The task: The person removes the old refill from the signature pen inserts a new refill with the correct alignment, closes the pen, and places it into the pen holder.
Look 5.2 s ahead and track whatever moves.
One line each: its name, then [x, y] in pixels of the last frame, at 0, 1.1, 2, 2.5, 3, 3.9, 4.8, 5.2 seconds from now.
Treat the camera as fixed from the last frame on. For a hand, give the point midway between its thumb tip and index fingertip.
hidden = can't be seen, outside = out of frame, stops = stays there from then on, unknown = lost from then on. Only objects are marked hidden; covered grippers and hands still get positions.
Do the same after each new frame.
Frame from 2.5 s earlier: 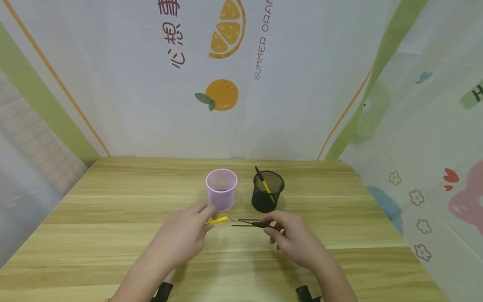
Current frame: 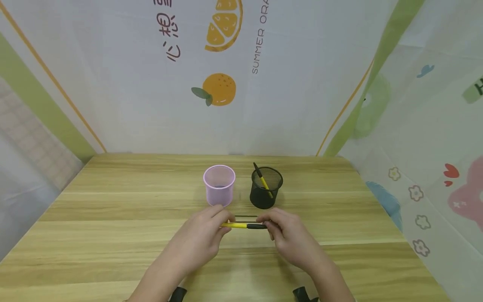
black pen grip tip: [257, 226] [253, 222] [254, 217] [253, 219] [257, 216] [259, 219] [264, 216] [258, 228]
left hand: [228, 227] [224, 224] [224, 221] [224, 221] [224, 221] [219, 222] [223, 223] [214, 231]

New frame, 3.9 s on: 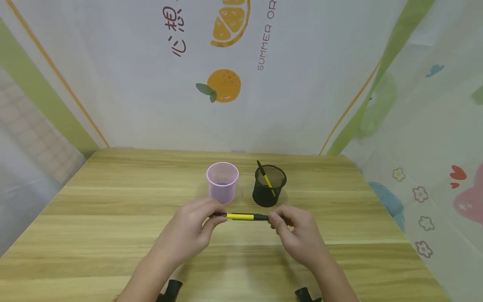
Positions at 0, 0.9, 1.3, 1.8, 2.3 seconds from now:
yellow pen barrel with refill: [238, 216] [238, 215] [230, 222] [238, 227] [277, 158]
black pen grip tip: [263, 217] [269, 215] [263, 227] [268, 230] [300, 144]
left hand: [223, 219] [227, 221] [218, 229] [222, 231] [232, 219]
right hand: [266, 221] [265, 215] [262, 229] [270, 234] [297, 150]

